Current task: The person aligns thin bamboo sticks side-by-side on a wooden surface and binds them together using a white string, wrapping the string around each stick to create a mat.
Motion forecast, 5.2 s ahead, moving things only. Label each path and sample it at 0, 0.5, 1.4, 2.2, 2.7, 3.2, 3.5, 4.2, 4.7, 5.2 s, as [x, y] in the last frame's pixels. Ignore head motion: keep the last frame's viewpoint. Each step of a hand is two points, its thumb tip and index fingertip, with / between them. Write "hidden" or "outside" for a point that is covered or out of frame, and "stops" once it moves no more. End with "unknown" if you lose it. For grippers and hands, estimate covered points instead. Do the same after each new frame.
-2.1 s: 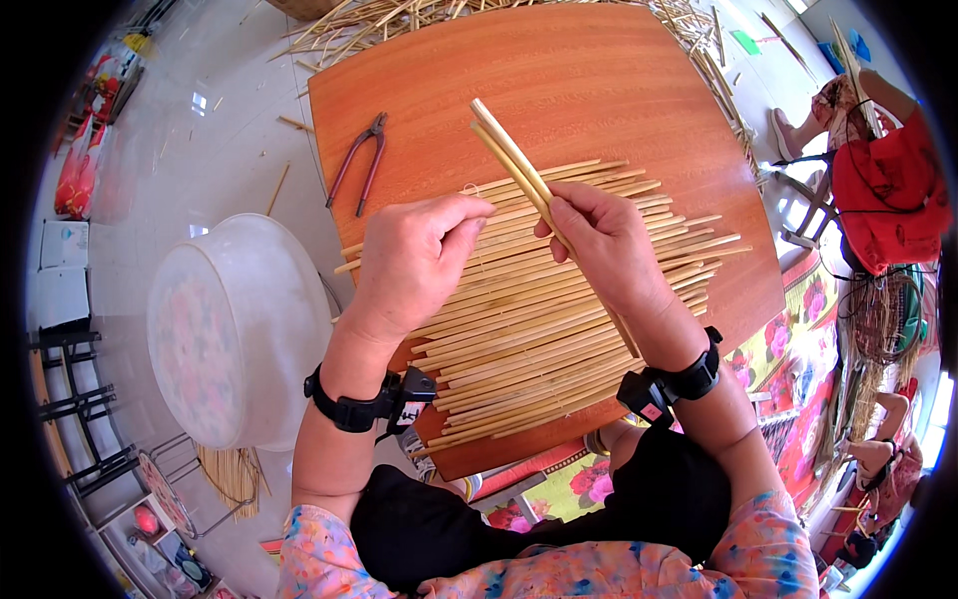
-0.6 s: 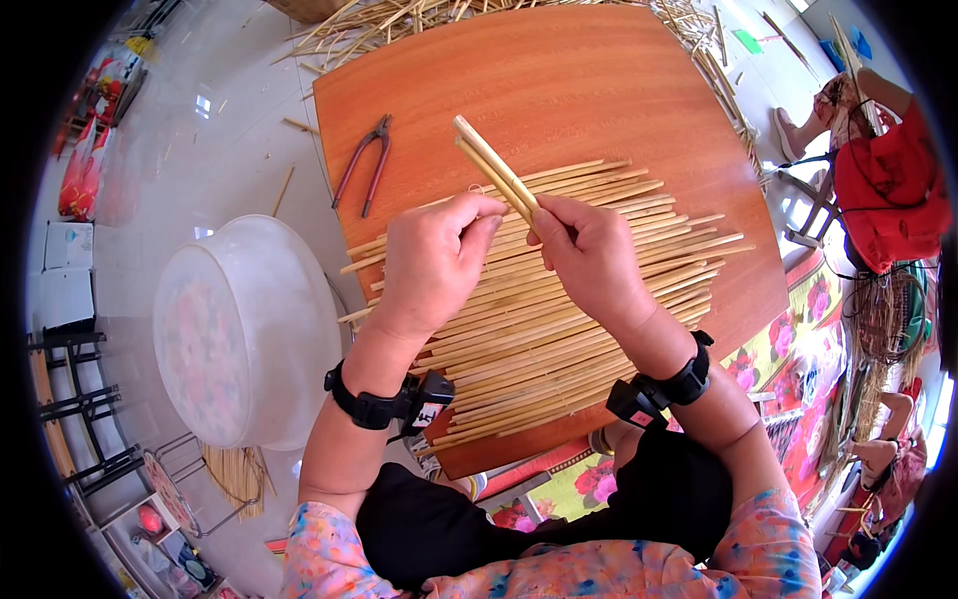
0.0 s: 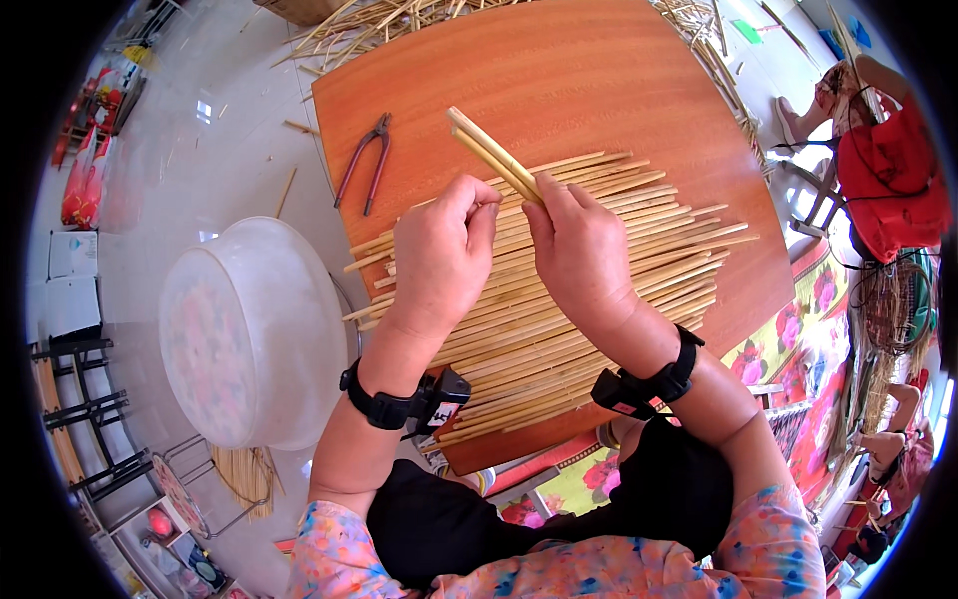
pair of bamboo sticks: [539, 201] [517, 213] [514, 227] [537, 157] [535, 191] [522, 170] [522, 166] [504, 166] stops
white string: hidden hidden hidden [466, 191] [455, 149] [447, 115] [450, 148] [456, 145] [456, 143] [461, 148]
left hand: [492, 204]/[489, 203] [489, 209]/[476, 202] [492, 205]/[479, 192] [475, 109]/[460, 120] [530, 49]/[520, 51] [396, 20]/[402, 29] [436, 107]/[440, 102] [439, 127]/[438, 130] [436, 123]/[428, 125] [439, 124]/[439, 129]
right hand: [525, 203]/[539, 186] [512, 222]/[521, 199] [508, 231]/[509, 201] [492, 150]/[495, 146] [460, 195]/[451, 187] [498, 177]/[492, 172] [499, 174]/[493, 169] [483, 172]/[481, 170] [493, 174]/[484, 172] [497, 176]/[491, 176]

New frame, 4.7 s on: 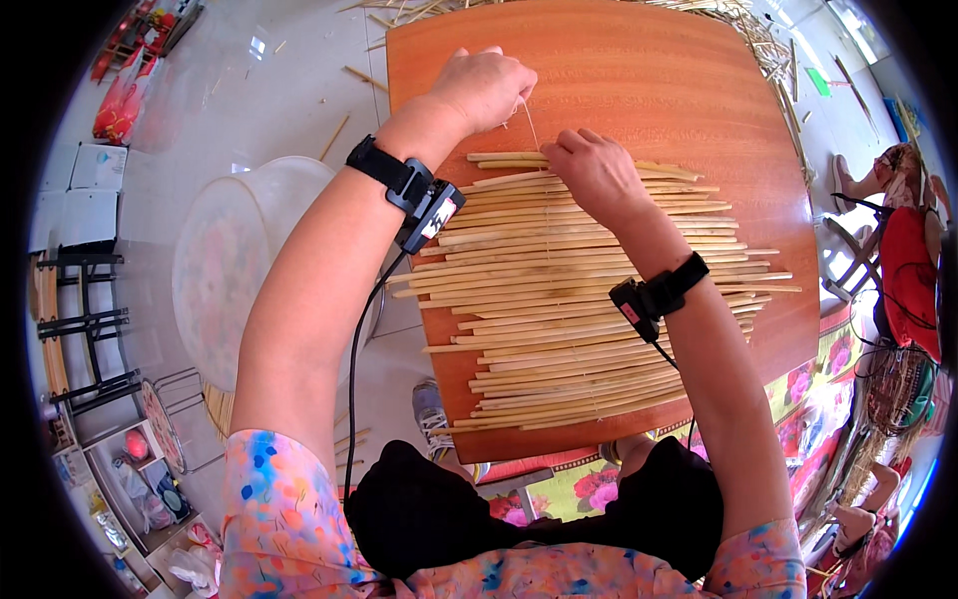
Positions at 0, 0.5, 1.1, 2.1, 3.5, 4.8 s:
white string: [531, 124] [536, 131] [529, 143] [511, 123] stops
left hand: [517, 98]/[508, 99] [520, 101]/[519, 106] [524, 120]/[533, 87] unknown
right hand: [564, 165]/[555, 160] [568, 168]/[562, 166] [590, 175]/[582, 154] [578, 220]/[606, 161] [532, 223]/[556, 158] [576, 300]/[577, 262]

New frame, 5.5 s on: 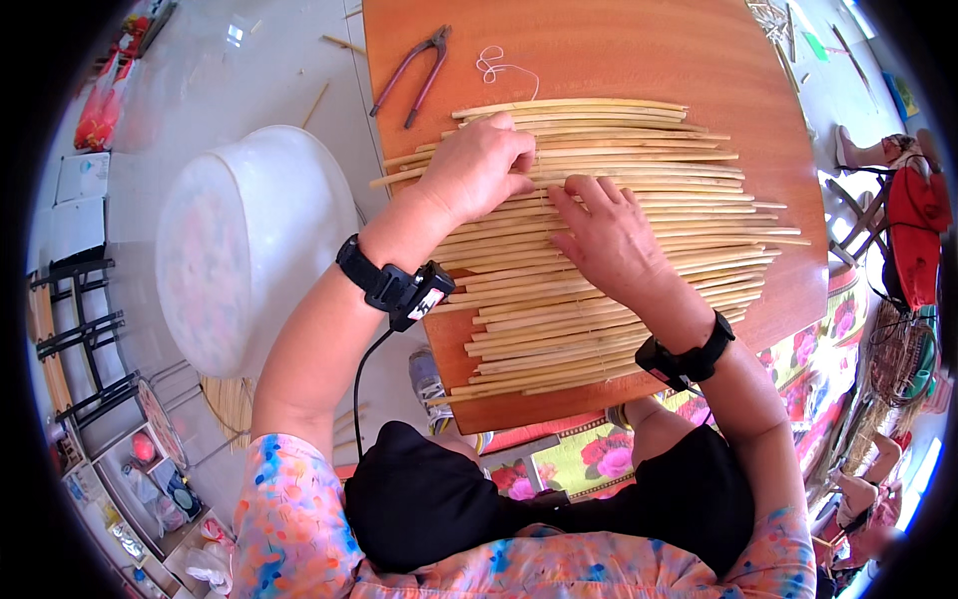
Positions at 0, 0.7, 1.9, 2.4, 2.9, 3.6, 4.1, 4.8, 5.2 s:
left hand: [525, 186]/[515, 168] [527, 179]/[516, 164] [528, 167]/[514, 154] [528, 160]/[513, 151] [528, 159]/[513, 150] [528, 151]/[512, 146] [527, 142]/[511, 141] [527, 141]/[510, 139] [525, 135]/[508, 132]
right hand: [558, 239]/[555, 192] [560, 228]/[561, 181] [552, 220]/[556, 176] [551, 211]/[557, 165] [551, 208]/[553, 159] [551, 206]/[555, 162] [554, 198]/[558, 153] [557, 187]/[558, 142] [555, 195]/[557, 150]

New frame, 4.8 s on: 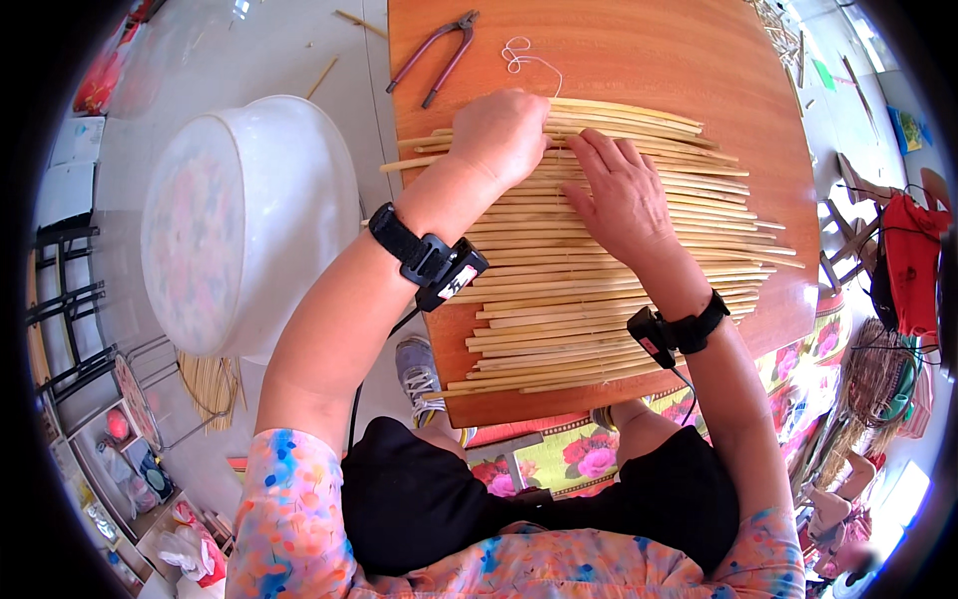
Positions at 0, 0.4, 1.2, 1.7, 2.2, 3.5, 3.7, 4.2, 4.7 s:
white string: [522, 57] [522, 57] [522, 57] [522, 57] [522, 57] [522, 57] [523, 57] [553, 108] [545, 97]
left hand: [543, 136]/[526, 132] [541, 130]/[525, 125] [537, 124]/[522, 121] [539, 119]/[524, 119] [537, 118]/[521, 116] [539, 104]/[519, 103] [536, 101]/[525, 100] [533, 81]/[543, 80] [536, 72]/[543, 69]
right hand: [569, 186]/[576, 140] [566, 194]/[573, 148] [567, 180]/[572, 143] [564, 176]/[567, 135] [561, 173]/[568, 139] [558, 161]/[563, 127] [564, 153]/[569, 120] [563, 135]/[564, 93] [551, 147]/[550, 104]

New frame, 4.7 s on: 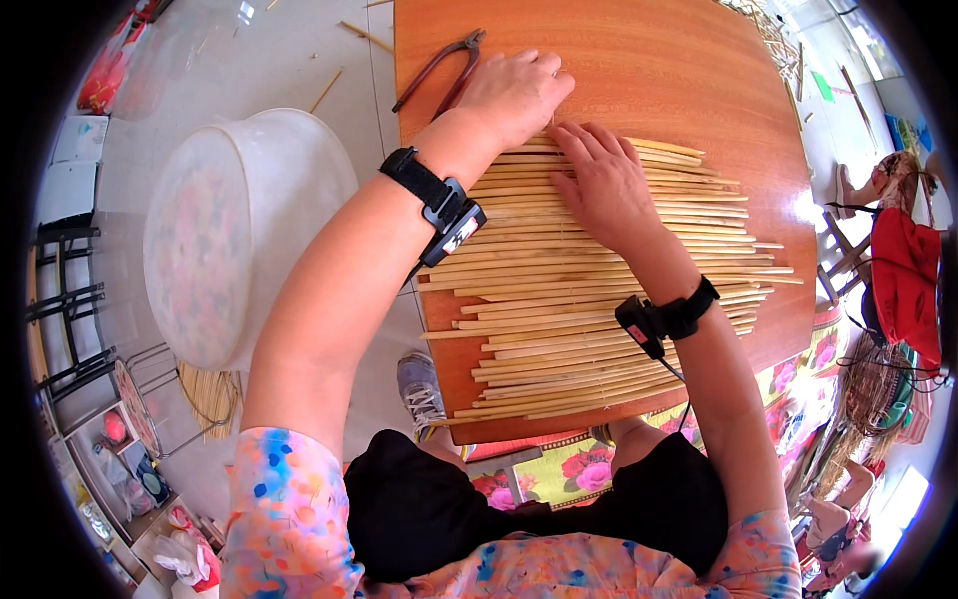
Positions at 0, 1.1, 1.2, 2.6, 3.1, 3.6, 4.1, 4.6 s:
white string: [552, 120] [523, 82] stops
left hand: [543, 94]/[550, 90] [555, 160]/[568, 106] [559, 194]/[574, 132] [552, 318]/[582, 243] unknown
right hand: [557, 172]/[558, 128] [601, 205]/[608, 147] [608, 217]/[615, 159] [628, 296]/[645, 243] [629, 296]/[647, 242] [639, 297]/[654, 244] [674, 322]/[696, 272] [669, 352]/[696, 300]

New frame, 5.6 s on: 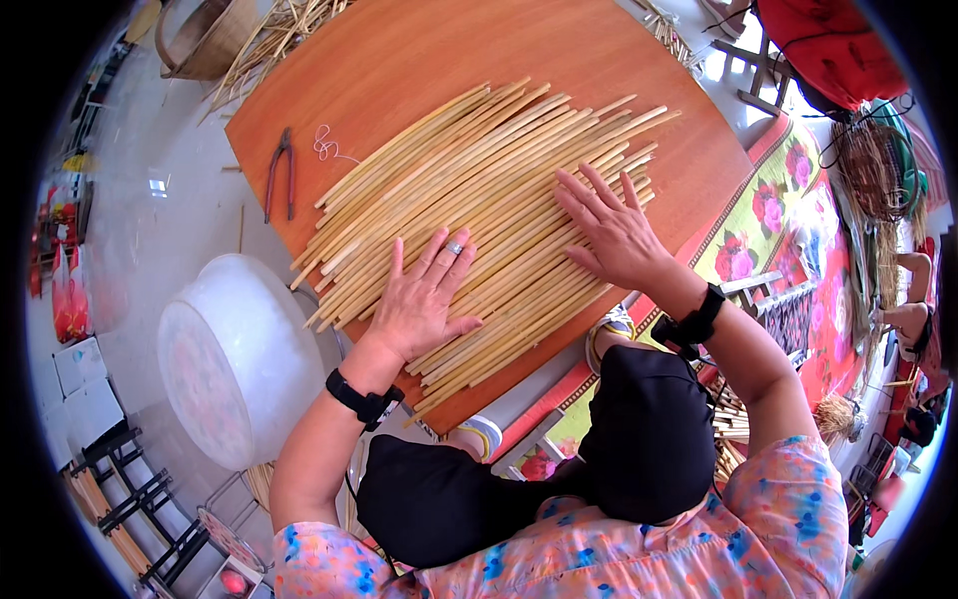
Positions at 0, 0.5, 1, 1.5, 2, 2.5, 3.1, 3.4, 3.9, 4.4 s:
right hand: [566, 251]/[558, 188] [556, 250]/[555, 184] [558, 251]/[556, 183] [561, 247]/[560, 181] [559, 246]/[560, 179] [559, 246]/[559, 179] [563, 242]/[559, 181] [560, 286]/[542, 264] [543, 331]/[504, 308] [549, 342]/[499, 303]

